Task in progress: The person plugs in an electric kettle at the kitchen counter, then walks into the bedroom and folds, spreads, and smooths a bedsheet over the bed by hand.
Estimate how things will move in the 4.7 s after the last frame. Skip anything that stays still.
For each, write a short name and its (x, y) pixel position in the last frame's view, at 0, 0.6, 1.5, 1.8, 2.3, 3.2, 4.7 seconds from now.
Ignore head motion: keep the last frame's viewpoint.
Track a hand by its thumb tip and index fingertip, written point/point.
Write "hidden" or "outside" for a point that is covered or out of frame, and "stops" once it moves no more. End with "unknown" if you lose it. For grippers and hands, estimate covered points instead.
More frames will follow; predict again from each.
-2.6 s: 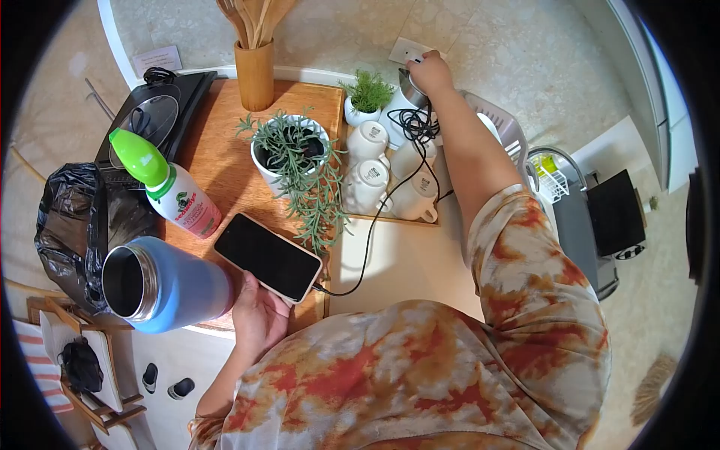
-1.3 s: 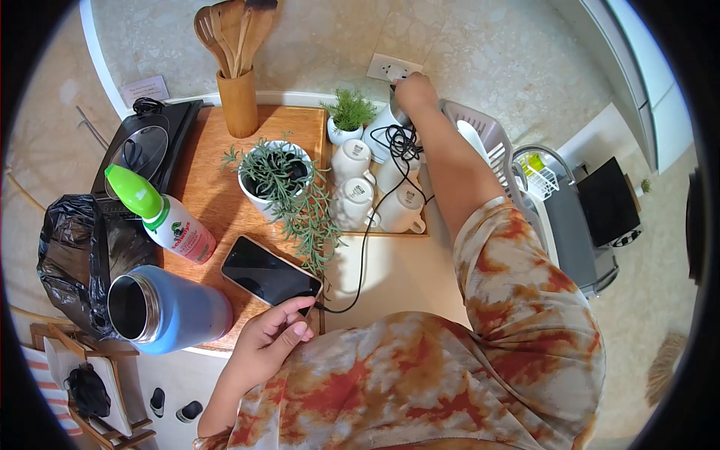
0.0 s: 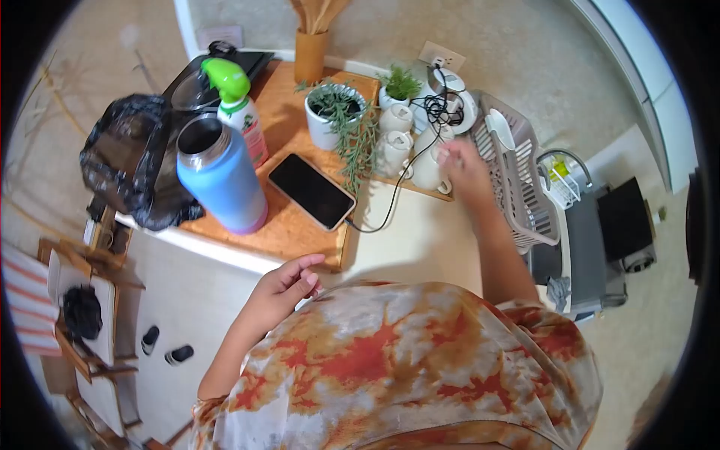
left hand: (316, 272)/(322, 256) (401, 414)/(391, 400) outside outside outside unknown
right hand: (442, 155)/(443, 148) (390, 297)/(388, 287) outside outside unknown

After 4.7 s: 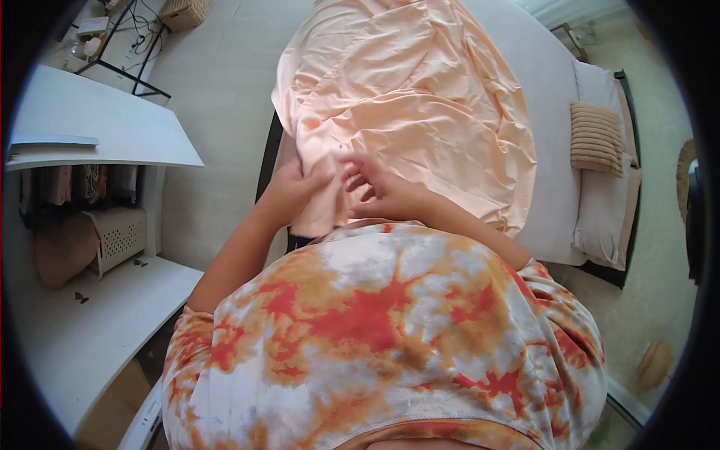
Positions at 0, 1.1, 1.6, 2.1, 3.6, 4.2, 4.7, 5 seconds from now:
peach bedsheet: (403, 107) (501, 116) (501, 111) (525, 136) (501, 123) (548, 160) (457, 89) (454, 92)
left hand: (334, 170)/(334, 157) (504, 188)/(507, 167) (490, 201)/(495, 189) (527, 211)/(531, 204) unknown
right hand: (352, 210)/(340, 169) (518, 190)/(501, 183) (501, 193)/(489, 194) (525, 200)/(526, 195) (574, 179)/(575, 176) (611, 230)/(615, 225) (614, 258)/(616, 250) (613, 264)/(616, 255)

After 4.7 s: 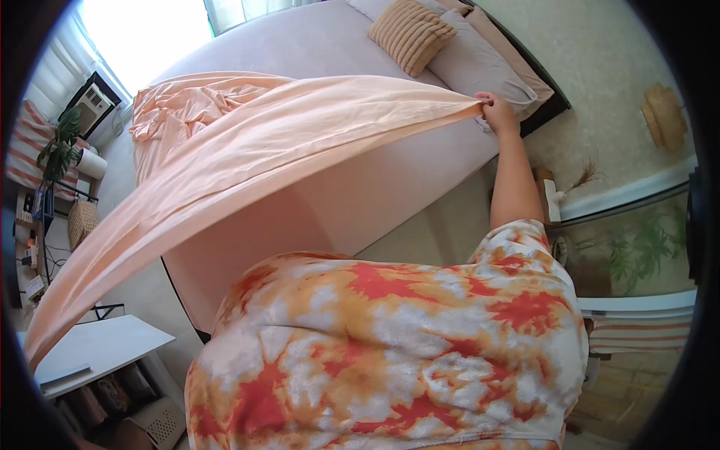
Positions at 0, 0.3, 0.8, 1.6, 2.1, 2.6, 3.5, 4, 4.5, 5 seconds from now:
peach bedsheet: (242, 146) (240, 153) (246, 180) (262, 181) (266, 184) (255, 192) (267, 186) (267, 182) (268, 182) (256, 192)
right hand: (487, 100)/(480, 91) (491, 106)/(484, 95) (485, 121)/(480, 114) (398, 187)/(397, 181) (367, 209)/(375, 200) (409, 244)/(414, 249) (387, 193)/(402, 188) (393, 187)/(401, 182) (376, 184)/(379, 179) (425, 195)/(427, 197)

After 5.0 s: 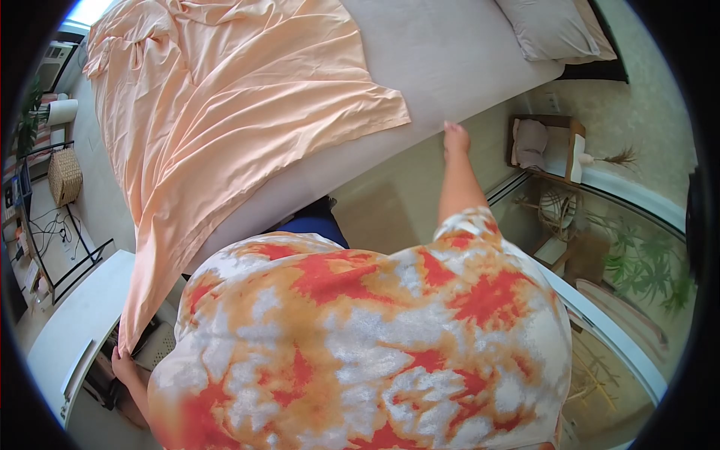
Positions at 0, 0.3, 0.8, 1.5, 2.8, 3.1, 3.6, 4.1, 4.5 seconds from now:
peach bedsheet: (225, 107) (226, 104) (223, 106) (193, 145) hidden hidden hidden (144, 151) (86, 251)
left hand: (122, 345)/(114, 343) (125, 341)/(118, 339) (125, 348)/(113, 347) (108, 365)/(114, 367) unknown
right hand: (443, 121)/(446, 122) (452, 181)/(454, 189) (384, 107)/(404, 104) (456, 57)/(461, 68) unknown

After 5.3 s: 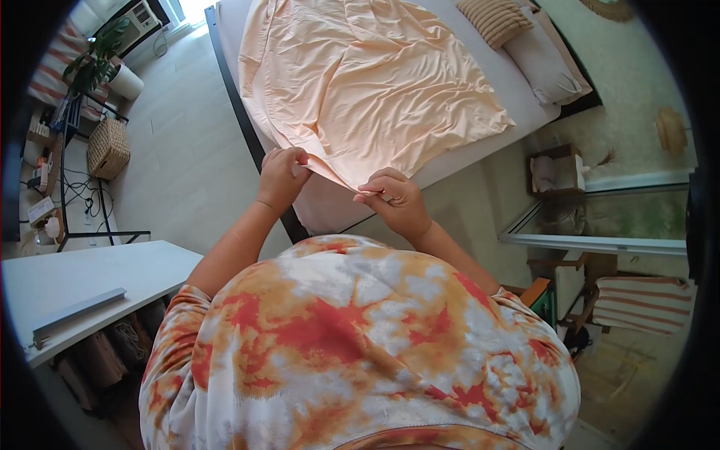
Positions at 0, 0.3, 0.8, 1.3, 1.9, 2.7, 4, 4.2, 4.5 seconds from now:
peach bedsheet: (360, 79) (356, 61) (321, 35) (328, 29) outside outside outside outside outside
left hand: (306, 167)/(304, 157) (309, 152)/(315, 144) (288, 111)/(295, 110) (276, 55)/(282, 54) outside outside (243, 22)/(246, 24) (242, 14)/(244, 15) outside
right hand: (360, 195)/(364, 188) (369, 172)/(373, 164) (360, 136)/(363, 125) (400, 214)/(411, 216) (487, 191)/(491, 201) (424, 147)/(428, 154) (247, 28)/(253, 31) (247, 36)/(252, 38) outside

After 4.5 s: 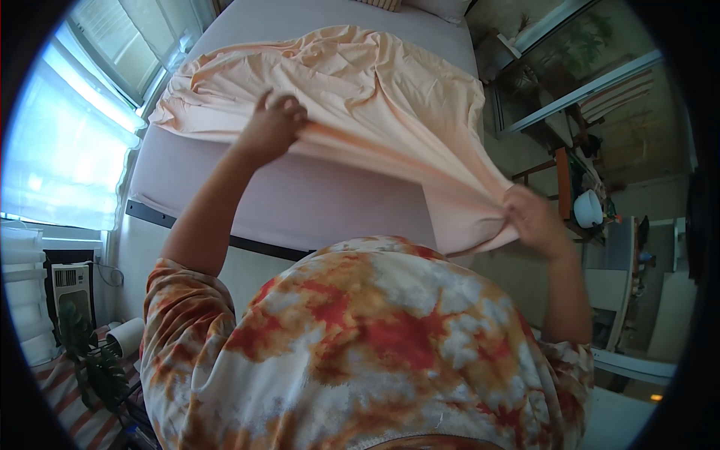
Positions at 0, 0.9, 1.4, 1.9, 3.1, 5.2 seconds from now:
peach bedsheet: (349, 112) (498, 170) (470, 260) (468, 272) hidden (105, 32)
left hand: (294, 130)/(305, 120) (188, 164)/(185, 152) (153, 259)/(147, 245) (198, 324)/(195, 317) unknown

